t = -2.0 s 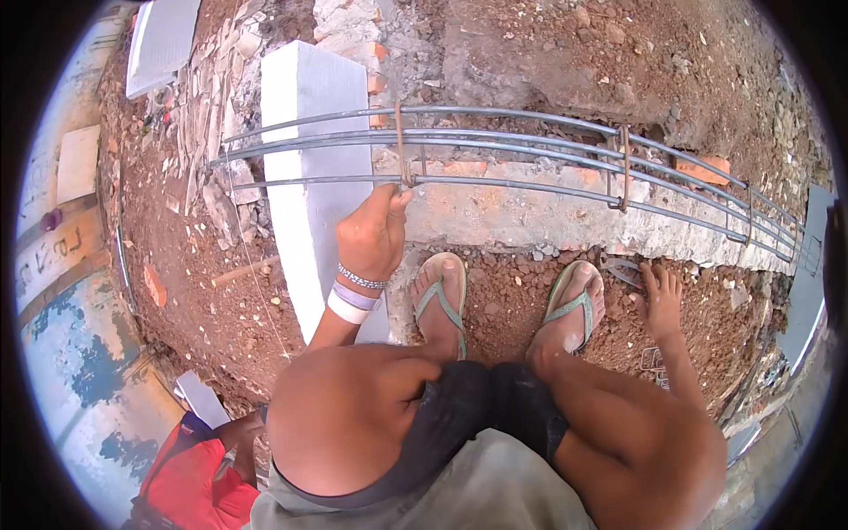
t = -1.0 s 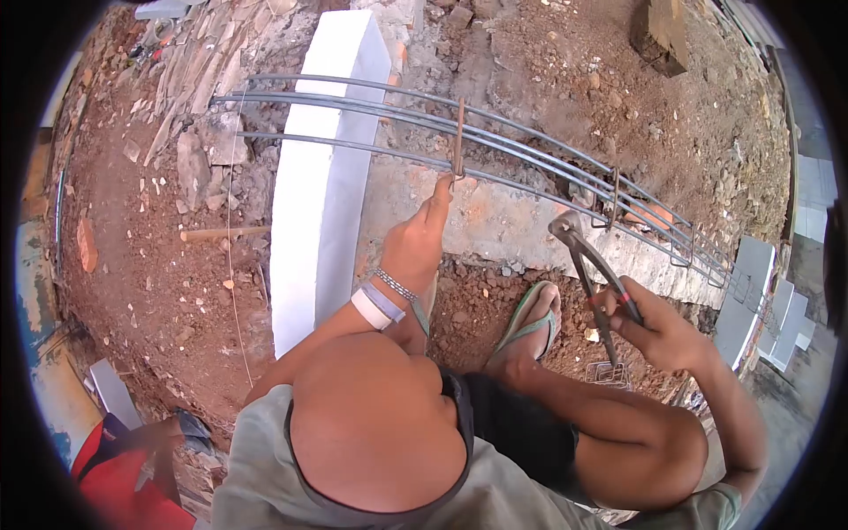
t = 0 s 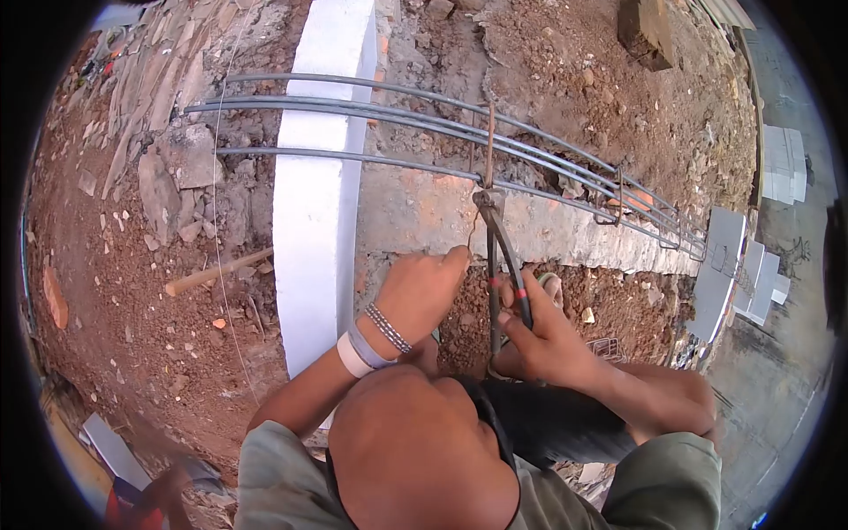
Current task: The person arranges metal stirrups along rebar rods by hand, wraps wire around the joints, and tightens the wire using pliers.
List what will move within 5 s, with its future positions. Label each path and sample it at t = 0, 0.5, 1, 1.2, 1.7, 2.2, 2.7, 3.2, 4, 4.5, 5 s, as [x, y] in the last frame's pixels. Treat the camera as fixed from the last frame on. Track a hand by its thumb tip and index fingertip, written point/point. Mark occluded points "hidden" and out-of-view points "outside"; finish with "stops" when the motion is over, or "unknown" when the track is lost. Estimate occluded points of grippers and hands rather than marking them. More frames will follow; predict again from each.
metal pincer pliers with red bands: [501, 258] [492, 257] [481, 282] [493, 271] [500, 255] [477, 256] [493, 262] [505, 260] [529, 239] [532, 230] [527, 254]
left hand: [460, 269]/[456, 265] [470, 259]/[454, 252] [535, 219]/[494, 227] [534, 220]/[495, 225] [501, 228]/[479, 211] [517, 118]/[487, 91] [525, 130]/[486, 118] [520, 111]/[475, 120] stops
right hand: [502, 318]/[497, 286] [472, 300]/[469, 312] [472, 321]/[506, 298] [505, 327]/[465, 319] [493, 306]/[513, 311] [461, 298]/[478, 300] [526, 325]/[471, 307] [496, 315]/[501, 333] [550, 277]/[565, 257] [559, 265]/[572, 245] [584, 296]/[528, 301]

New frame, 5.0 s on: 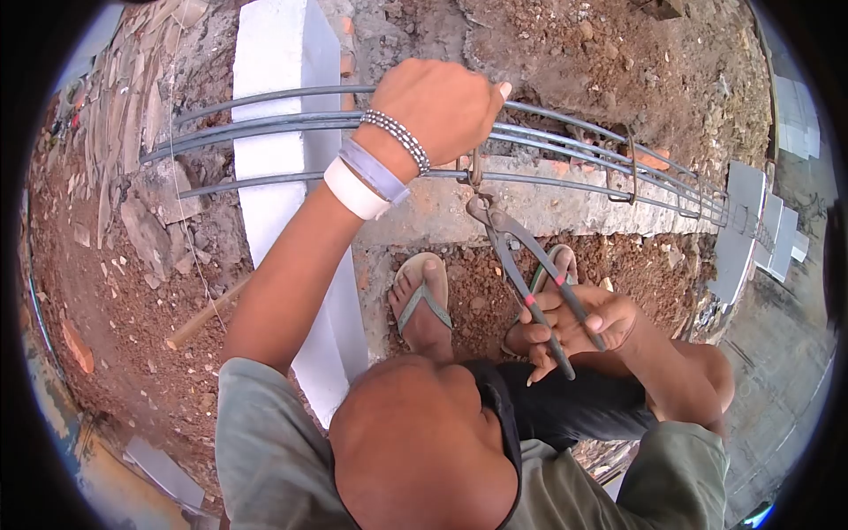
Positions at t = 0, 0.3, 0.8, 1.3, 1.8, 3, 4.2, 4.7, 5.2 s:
metal pincer pliers with red bands: [522, 266] [514, 247] [513, 264] [490, 258] [497, 272] [497, 266] [544, 254] [519, 276] [519, 246]
left hand: [506, 89]/[455, 108] [506, 88]/[457, 108] [503, 87]/[453, 109] [504, 86]/[455, 106] [505, 88]/[454, 106] [504, 88]/[454, 101] [505, 90]/[466, 92] [499, 269]/[473, 278] [482, 302]/[461, 308]
right hand: [588, 314]/[528, 312] [515, 294]/[529, 292] [569, 337]/[505, 306] [480, 304]/[502, 301] [558, 345]/[505, 327] [558, 318]/[516, 342] [533, 291]/[541, 283] [513, 332]/[509, 313] [526, 287]/[550, 249]

